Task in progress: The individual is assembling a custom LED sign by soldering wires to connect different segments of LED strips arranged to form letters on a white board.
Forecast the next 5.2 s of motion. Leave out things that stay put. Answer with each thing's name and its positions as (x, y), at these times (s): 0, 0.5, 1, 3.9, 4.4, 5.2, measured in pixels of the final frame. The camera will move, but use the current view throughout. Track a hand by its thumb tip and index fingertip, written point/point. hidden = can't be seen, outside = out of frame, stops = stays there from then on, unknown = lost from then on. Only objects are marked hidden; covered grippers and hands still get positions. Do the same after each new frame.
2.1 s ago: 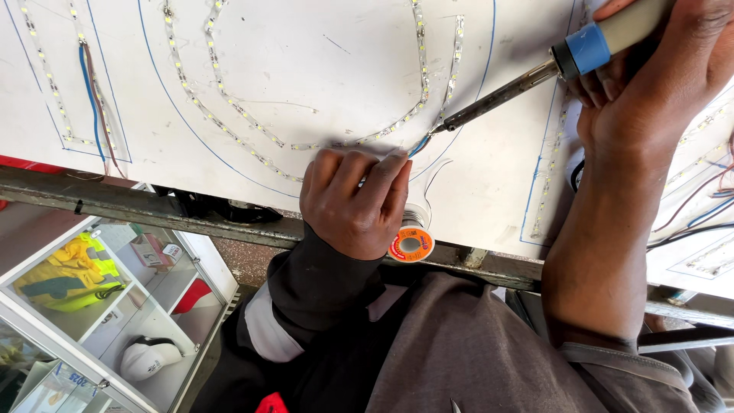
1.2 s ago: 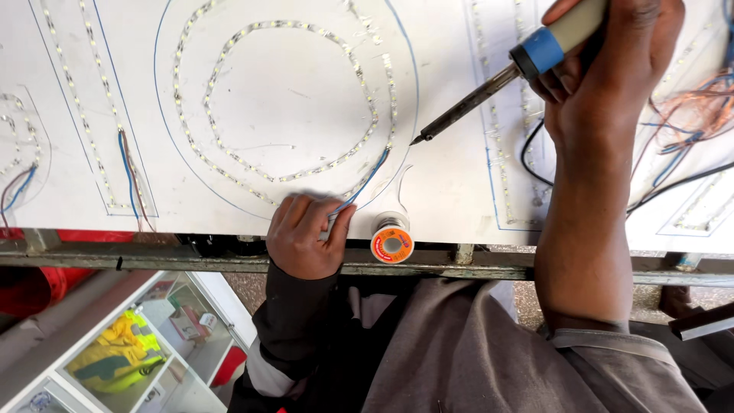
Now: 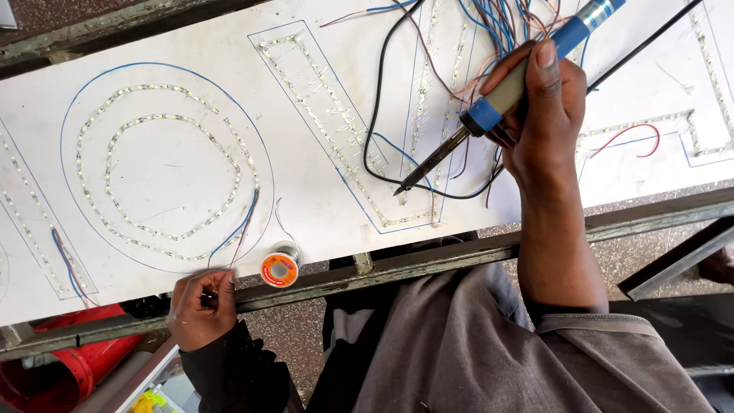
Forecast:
blue and grey soldering iron: (484, 115) (490, 137) (488, 173) outside (695, 69) (634, 83)
orange solder wire spool: (280, 267) (280, 267) (280, 267) (339, 236) (338, 237) (333, 236)
left hand: (231, 271)/(225, 274) (224, 290)/(226, 288) (220, 294)/(218, 286) (360, 230)/(331, 210) (360, 229)/(324, 208) (356, 220)/(327, 203)
right hand: (544, 46)/(487, 89) (555, 87)/(505, 110) (538, 150)/(502, 161) outside outside/(718, 50) outside/(651, 59)

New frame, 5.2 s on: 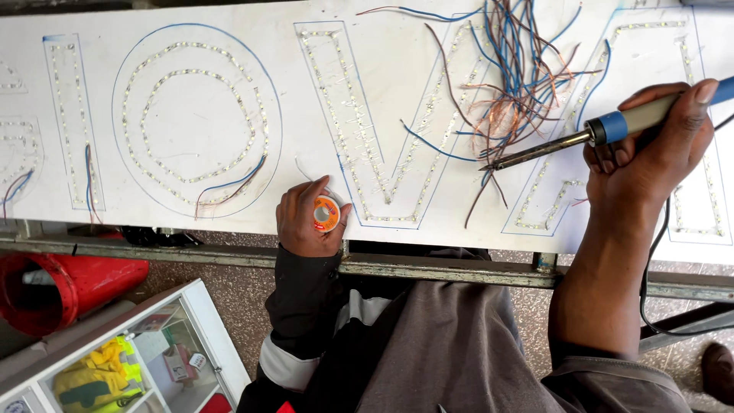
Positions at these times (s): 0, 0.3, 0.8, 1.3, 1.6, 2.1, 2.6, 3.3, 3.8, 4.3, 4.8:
blue and grey soldering iron: (610, 127) (607, 127) (602, 125) (601, 127) (622, 125) (655, 119) (639, 119) (676, 120) (683, 124) (683, 120) (657, 119)
orange solder wire spool: (323, 213) (323, 208) (325, 208) (325, 209) (323, 209) (409, 223) (448, 212) (438, 218) stops
bunch of blue and brown wire offcuts: (514, 86) (514, 86) (514, 86) (514, 86) (514, 86) (514, 86) (514, 86) (514, 86) (537, 66) (563, 67) (557, 69)
left hand: (348, 204)/(325, 180) (349, 199)/(325, 177) (350, 199)/(327, 176) (349, 199)/(326, 177) (354, 203)/(313, 171) (428, 217)/(421, 196) (493, 227)/(461, 180) (439, 147)/(465, 89) (500, 107)/(474, 73) (515, 110)/(530, 78) (457, 149)/(451, 150)
right hand: (713, 90)/(630, 111) (710, 88)/(627, 113) (698, 87)/(621, 110) (696, 88)/(619, 112) (726, 90)/(644, 111) outside/(671, 104) outside/(653, 105) outside/(692, 110) outside/(699, 112) outside/(698, 107) outside/(674, 106)

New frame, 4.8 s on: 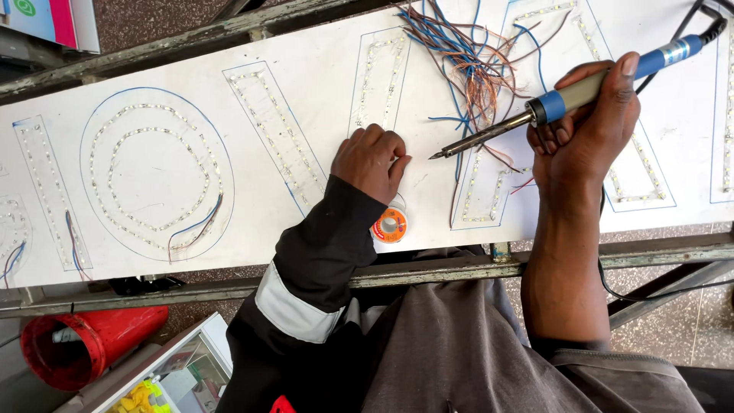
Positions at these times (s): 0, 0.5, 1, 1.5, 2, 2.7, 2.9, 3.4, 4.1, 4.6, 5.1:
blue and grey soldering iron: (548, 107) (555, 107) (564, 105) (554, 106) (553, 105) (521, 103) (492, 99) (411, 130) (445, 134) (475, 130) (477, 127)
left hand: (402, 157)/(395, 159) (384, 163)/(372, 159) (397, 165)/(396, 168) (399, 171)/(399, 174) (391, 186)/(407, 181) (358, 219)/(357, 213) (355, 221)/(351, 209) (352, 226)/(344, 209) (344, 225)/(342, 220) (351, 225)/(350, 222) (358, 230)/(358, 221)
right hand: (637, 63)/(563, 91) (644, 65)/(572, 91) (654, 67)/(582, 90) (643, 65)/(572, 91) (636, 63)/(570, 91) (558, 65)/(533, 84) (520, 57)/(503, 79) (432, 81)/(429, 104) (474, 90)/(464, 118) (496, 104)/(486, 113) (499, 98)/(491, 108)

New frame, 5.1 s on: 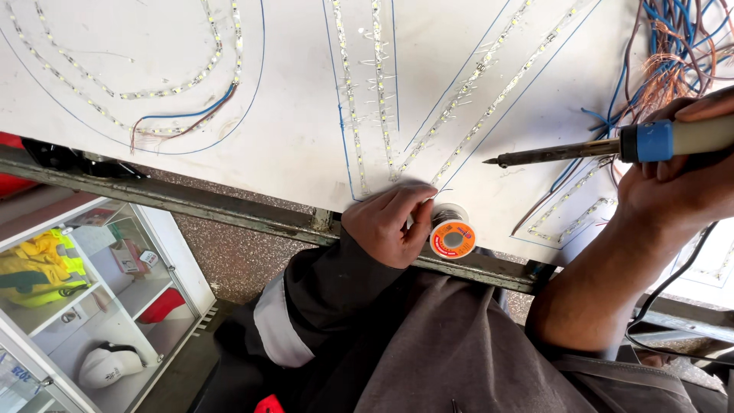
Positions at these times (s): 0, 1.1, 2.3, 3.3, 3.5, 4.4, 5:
blue and grey soldering iron: (649, 141) (653, 146) (637, 138) (607, 119) (599, 116) (570, 133) (558, 140)
left hand: (423, 201)/(431, 192) (421, 197)/(427, 188) (420, 234)/(412, 233) (411, 195)/(420, 189) (418, 189)/(422, 190) (417, 180)/(424, 185) (417, 178)/(424, 186)
right hand: (719, 123)/(688, 128) outside/(698, 141) outside/(679, 128) outside/(642, 90) outside/(630, 88) (703, 96)/(629, 103) (685, 115)/(605, 118)

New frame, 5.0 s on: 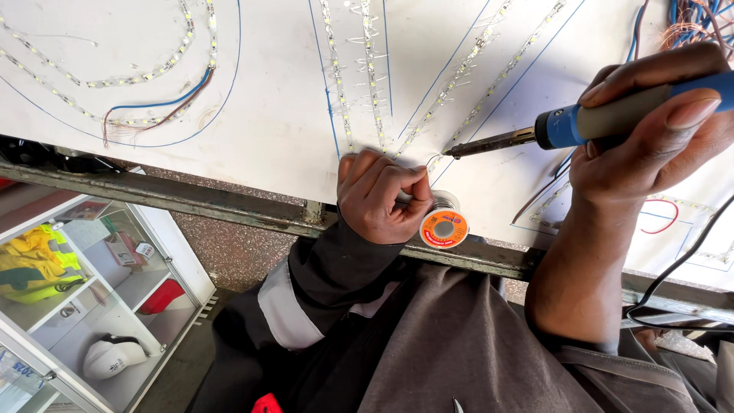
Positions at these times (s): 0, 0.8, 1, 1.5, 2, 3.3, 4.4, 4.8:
blue and grey soldering iron: (561, 127) (555, 130) (556, 130) (556, 131) (553, 132) (554, 137) (570, 134) (586, 106)
right hand: (706, 100)/(612, 102) (694, 107)/(608, 106) (696, 109)/(609, 107) (694, 110)/(600, 111) (691, 111)/(603, 112) (688, 125)/(626, 119) (701, 121)/(622, 118) (695, 58)/(623, 76)

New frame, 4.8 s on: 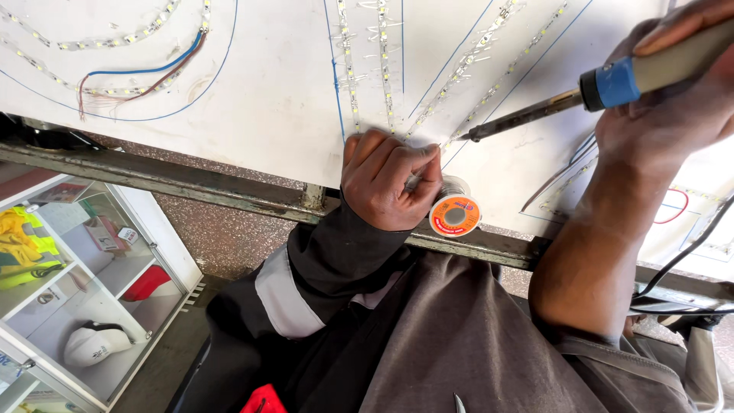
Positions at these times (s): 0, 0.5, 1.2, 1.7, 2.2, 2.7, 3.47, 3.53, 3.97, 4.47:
blue and grey soldering iron: (612, 85) (622, 76) (606, 82) (603, 84) (610, 83) (608, 81) (610, 82) (610, 81) (613, 78) (641, 195)
left hand: (424, 145)/(428, 155) (418, 147)/(423, 160) (416, 147)/(422, 161) (417, 147)/(423, 161) (417, 147)/(423, 161) (415, 148)/(423, 160) (428, 152)/(431, 140) (428, 153)/(432, 141) (429, 151)/(432, 142) (415, 155)/(418, 149)
right hand: outside/(654, 53) (673, 51)/(656, 54) (683, 43)/(643, 55) (669, 50)/(640, 54) (665, 63)/(644, 58) (663, 58)/(645, 61) (662, 66)/(644, 69) (657, 75)/(647, 91) (666, 49)/(647, 51) (634, 179)/(666, 233)

